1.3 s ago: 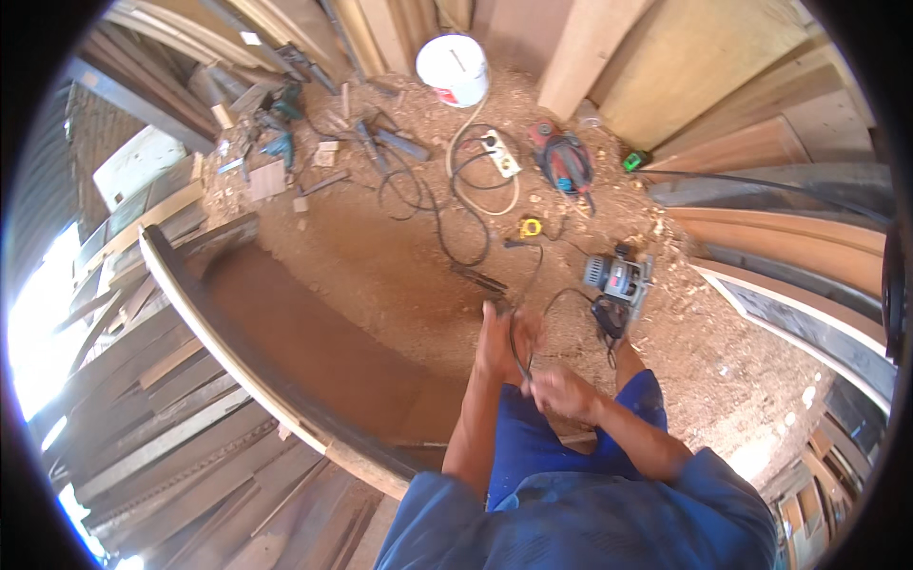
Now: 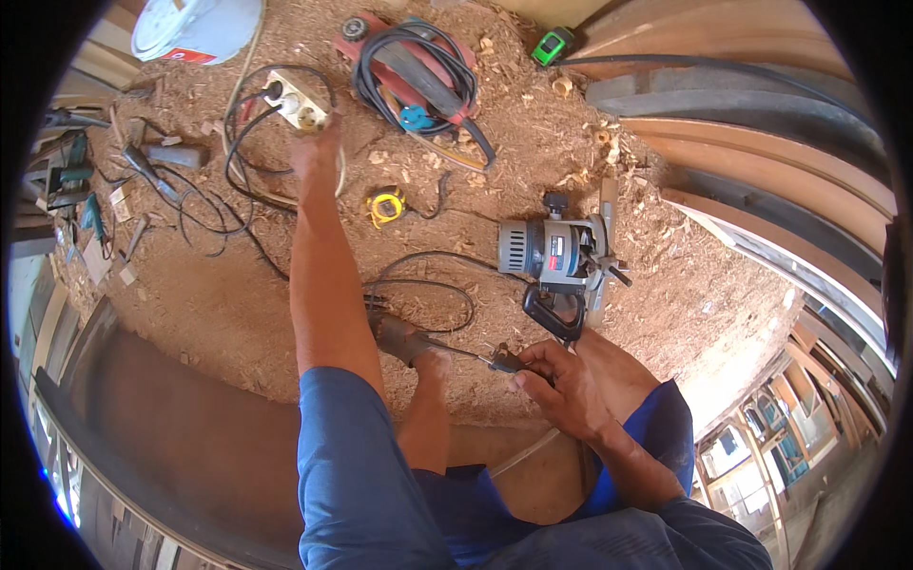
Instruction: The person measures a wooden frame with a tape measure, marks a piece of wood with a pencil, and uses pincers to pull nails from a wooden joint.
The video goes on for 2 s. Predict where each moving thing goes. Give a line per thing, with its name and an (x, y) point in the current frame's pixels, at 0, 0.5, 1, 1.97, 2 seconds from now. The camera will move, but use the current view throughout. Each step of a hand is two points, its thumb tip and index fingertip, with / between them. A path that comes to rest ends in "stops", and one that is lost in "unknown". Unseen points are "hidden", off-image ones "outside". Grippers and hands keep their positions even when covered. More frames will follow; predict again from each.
cream power strip: (297, 103) (374, 213) (363, 232) (360, 247) (360, 246)
black router power cord with plug: (506, 362) (428, 275) (369, 268) (361, 274) (361, 274)
left hand: (340, 110)/(313, 133) (389, 253)/(355, 234) (386, 279)/(348, 259) (392, 286)/(352, 263) (393, 287)/(352, 263)
right hand: (522, 374)/(524, 364) (444, 289)/(452, 269) (383, 275)/(402, 260) (370, 266)/(388, 260) (371, 265)/(387, 259)

